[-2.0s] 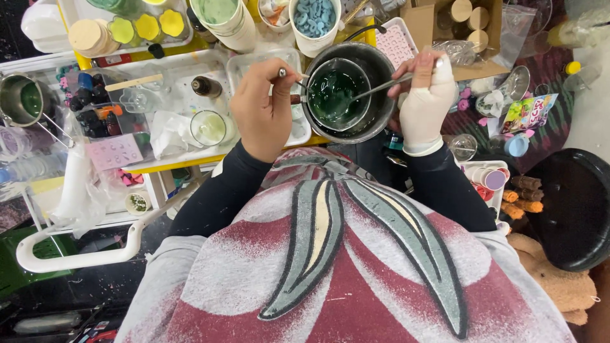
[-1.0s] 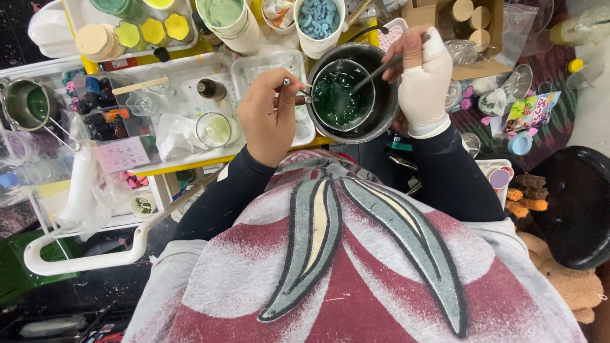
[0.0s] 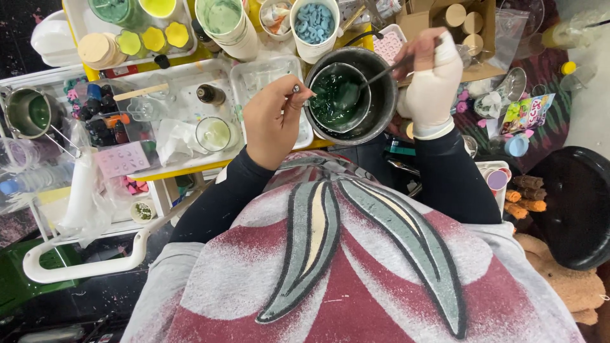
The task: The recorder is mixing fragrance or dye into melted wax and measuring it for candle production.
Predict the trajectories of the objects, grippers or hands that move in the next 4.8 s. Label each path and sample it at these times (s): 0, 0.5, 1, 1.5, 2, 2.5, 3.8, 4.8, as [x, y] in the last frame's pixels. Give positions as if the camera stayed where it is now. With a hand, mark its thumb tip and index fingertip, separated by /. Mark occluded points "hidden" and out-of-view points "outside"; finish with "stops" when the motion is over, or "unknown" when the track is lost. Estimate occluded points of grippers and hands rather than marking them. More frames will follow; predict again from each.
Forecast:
long metal spoon: [384, 72] [380, 75] [369, 64] [367, 55] [369, 54] [369, 60] [370, 59] [375, 86]
thin metal stirring rod: [308, 97] [309, 97] [307, 97] [306, 97] [306, 98] [305, 101] [307, 96] [291, 96]
left hand: [308, 93]/[299, 88] [309, 93]/[302, 90] [308, 96]/[302, 91] [307, 94]/[299, 89] [307, 97]/[300, 92] [306, 100]/[300, 98] [305, 95]/[302, 91] [282, 100]/[271, 96]
right hand: [421, 42]/[409, 53] [413, 33]/[402, 46] [395, 10]/[384, 26] [389, 4]/[378, 21] [385, 6]/[378, 19] [386, 13]/[379, 27] [401, 22]/[389, 34] [404, 51]/[395, 64]

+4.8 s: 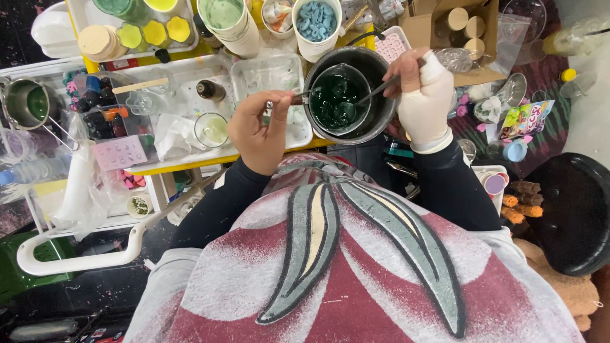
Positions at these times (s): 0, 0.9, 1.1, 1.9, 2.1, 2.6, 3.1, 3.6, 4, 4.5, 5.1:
long metal spoon: [379, 89] [380, 70] [378, 69] [374, 74] [369, 84] [374, 80] [377, 68] [380, 65] [374, 75] [372, 69] [372, 69]
thin metal stirring rod: [295, 96] [309, 82] [316, 81] [321, 86] [319, 81] [316, 83] [301, 94] stops
left hand: [286, 100]/[276, 96] [291, 68]/[281, 58] [303, 70]/[292, 61] [317, 80]/[304, 71] [310, 68]/[297, 58] [309, 70]/[298, 59] [292, 87]/[279, 81] [293, 98]/[282, 97] stops
right hand: [410, 54]/[400, 67] [415, 27]/[402, 41] [409, 27]/[397, 40] [393, 47]/[387, 59] [384, 70]/[380, 75] [399, 77]/[393, 76] [417, 39]/[404, 48] [412, 36]/[401, 47] [406, 43]/[396, 50] [412, 41]/[401, 53] [411, 39]/[399, 49]

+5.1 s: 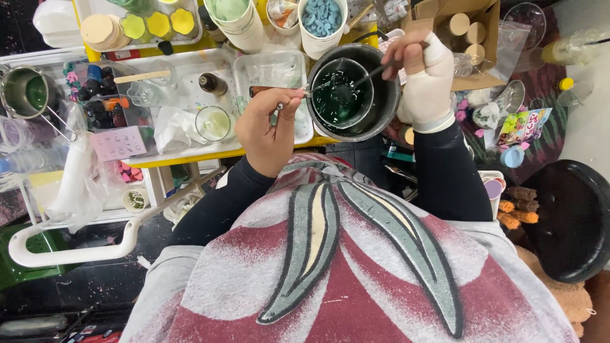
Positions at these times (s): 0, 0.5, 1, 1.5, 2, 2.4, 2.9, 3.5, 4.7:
thin metal stirring rod: [305, 93] [303, 94] [302, 94] [303, 93] [299, 95] [293, 99] [300, 98] [302, 98] [307, 99]
left hand: [296, 99]/[288, 96] [296, 100]/[283, 100] [294, 99]/[282, 100] [291, 103]/[279, 103] [289, 101]/[277, 101] [286, 105]/[272, 103] [290, 105]/[278, 105] [292, 107]/[283, 107] [289, 110]/[281, 110]

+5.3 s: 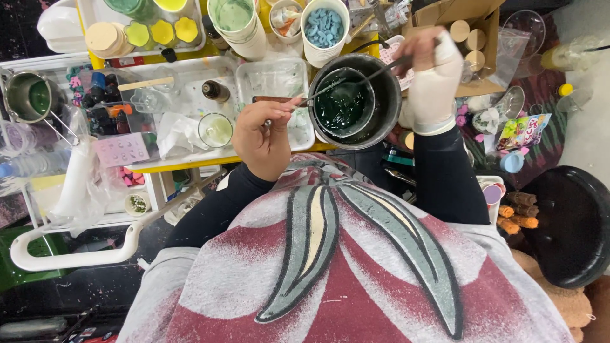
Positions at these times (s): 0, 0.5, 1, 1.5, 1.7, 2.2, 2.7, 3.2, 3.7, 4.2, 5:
long metal spoon: [385, 69] [384, 77] [376, 73] [386, 72] [384, 80] [375, 74] [387, 68] [376, 73] [371, 69] [368, 103] [389, 65]
left hand: [286, 111]/[278, 111] [282, 111]/[272, 108] [283, 113]/[275, 110] [286, 114]/[276, 111] [285, 113]/[275, 112] [286, 116]/[276, 114] [283, 118]/[273, 117] [283, 117]/[272, 116] [290, 113]/[280, 113] [299, 111]/[289, 110] [297, 109]/[288, 110]
right hand: [422, 38]/[408, 53] [417, 38]/[407, 52] [412, 44]/[399, 56] [418, 39]/[407, 54] [416, 44]/[404, 57] [409, 47]/[397, 60] [418, 35]/[406, 47] [404, 42]/[394, 53] [395, 65]/[388, 68] [378, 115]/[382, 115] [421, 33]/[414, 32]

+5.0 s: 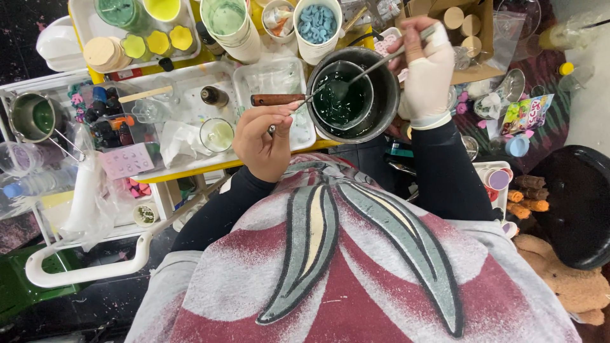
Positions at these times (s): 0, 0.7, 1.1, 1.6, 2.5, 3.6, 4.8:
long metal spoon: [379, 64] [379, 59] [370, 64] [379, 80] [380, 88] [381, 69] [386, 110]
thin metal stirring rod: [298, 107] [302, 105] [304, 108] [303, 108] [305, 106] [306, 112] [322, 107]
left hand: [289, 114]/[279, 115] [291, 114]/[280, 115] [296, 117]/[285, 116] [293, 117]/[282, 118] [297, 117]/[285, 118] [300, 121]/[288, 121] [309, 137]/[306, 136]
right hand: [409, 30]/[402, 29] [398, 26]/[391, 27] [387, 28]/[380, 31] [430, 57]/[416, 60] [433, 83]/[416, 85] [404, 37]/[398, 42] [428, 132]/[411, 124]

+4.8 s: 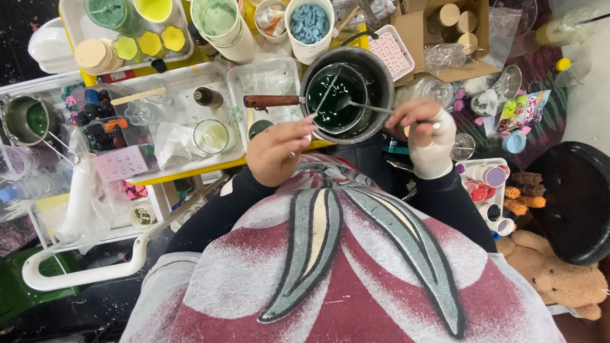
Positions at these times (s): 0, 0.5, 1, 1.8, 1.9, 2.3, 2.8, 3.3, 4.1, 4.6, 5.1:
long metal spoon: [382, 111] [378, 119] [372, 118] [364, 121] [364, 121] [369, 123] [367, 131] [394, 106] [386, 108] [370, 81] [371, 69]
thin metal stirring rod: [318, 109] [342, 118] [321, 129] [305, 129] [305, 129] [302, 125] [302, 122] [290, 114] stops
left hand: [306, 138]/[302, 138] [329, 161]/[316, 164] [306, 167]/[301, 165] [281, 147]/[274, 146] [281, 147]/[275, 147] [281, 147]/[273, 145] [280, 142]/[278, 141] [265, 141]/[252, 141] [272, 144]/[261, 143] [269, 145]/[255, 144] [268, 146]/[256, 146]
right hand: [424, 132]/[407, 124] [416, 148]/[400, 139] [410, 146]/[397, 138] [378, 157]/[377, 149] [378, 158]/[377, 149] [388, 165]/[386, 153] [378, 173]/[382, 159] [464, 123]/[444, 116] [423, 115]/[416, 91] [424, 60]/[403, 56] [411, 35]/[397, 40]

